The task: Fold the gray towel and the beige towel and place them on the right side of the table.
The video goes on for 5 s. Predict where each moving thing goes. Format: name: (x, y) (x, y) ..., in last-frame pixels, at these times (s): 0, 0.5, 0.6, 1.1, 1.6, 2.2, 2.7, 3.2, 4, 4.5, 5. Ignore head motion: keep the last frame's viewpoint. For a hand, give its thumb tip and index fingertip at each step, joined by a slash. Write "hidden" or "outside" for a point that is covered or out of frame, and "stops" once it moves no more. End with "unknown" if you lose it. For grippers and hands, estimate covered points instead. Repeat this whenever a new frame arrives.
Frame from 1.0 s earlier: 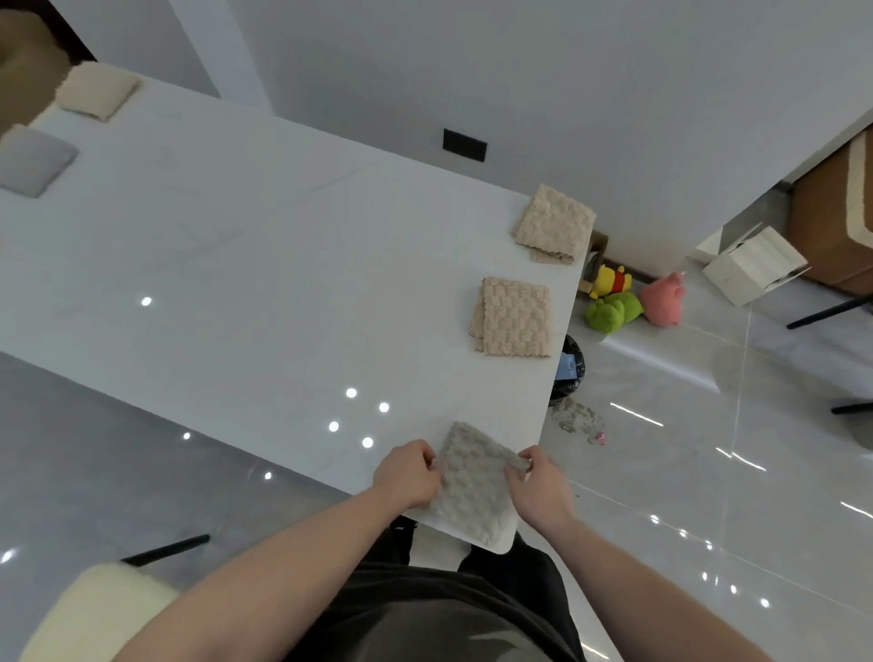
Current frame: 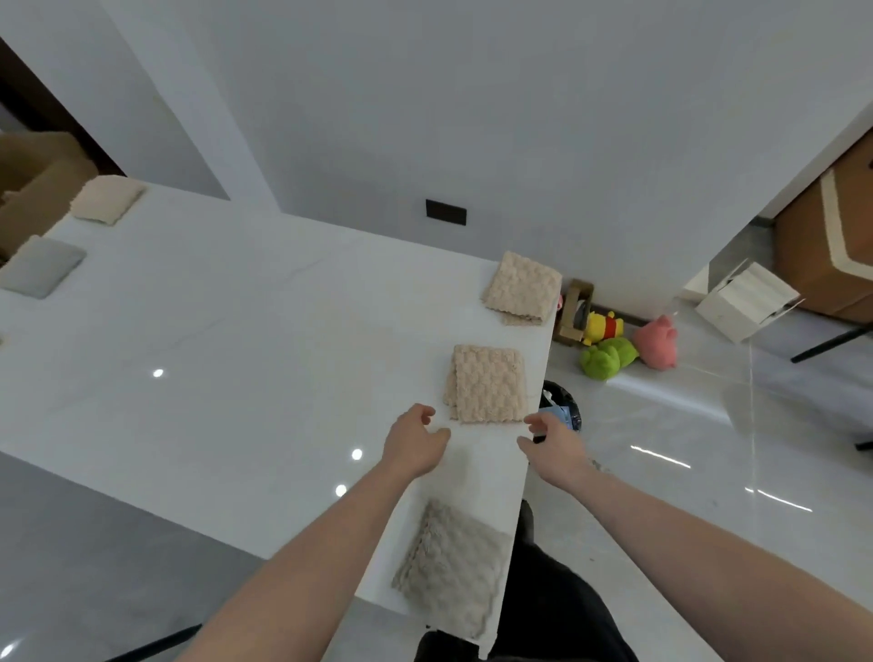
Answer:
folded beige towel: (488, 384) (490, 384) (492, 384) (500, 402) (498, 416) stops
left hand: (447, 427)/(431, 409) (467, 384)/(460, 382) (466, 375)/(461, 378) (473, 385)/(462, 386) (467, 400)/(464, 403) (472, 354)/(469, 350) (505, 289)/(488, 281) (499, 304)/(507, 308) (494, 292)/(494, 294) (512, 307)/(511, 285) (443, 392)/(451, 360)
right hand: (521, 436)/(527, 419) (510, 384)/(525, 378) (509, 385)/(519, 387) (518, 406)/(531, 409) (527, 413)/(535, 407) (541, 370)/(553, 369) (546, 297)/(557, 299) (548, 314)/(554, 309) (545, 312)/(550, 309) (545, 313)/(550, 291) (530, 407)/(525, 382)

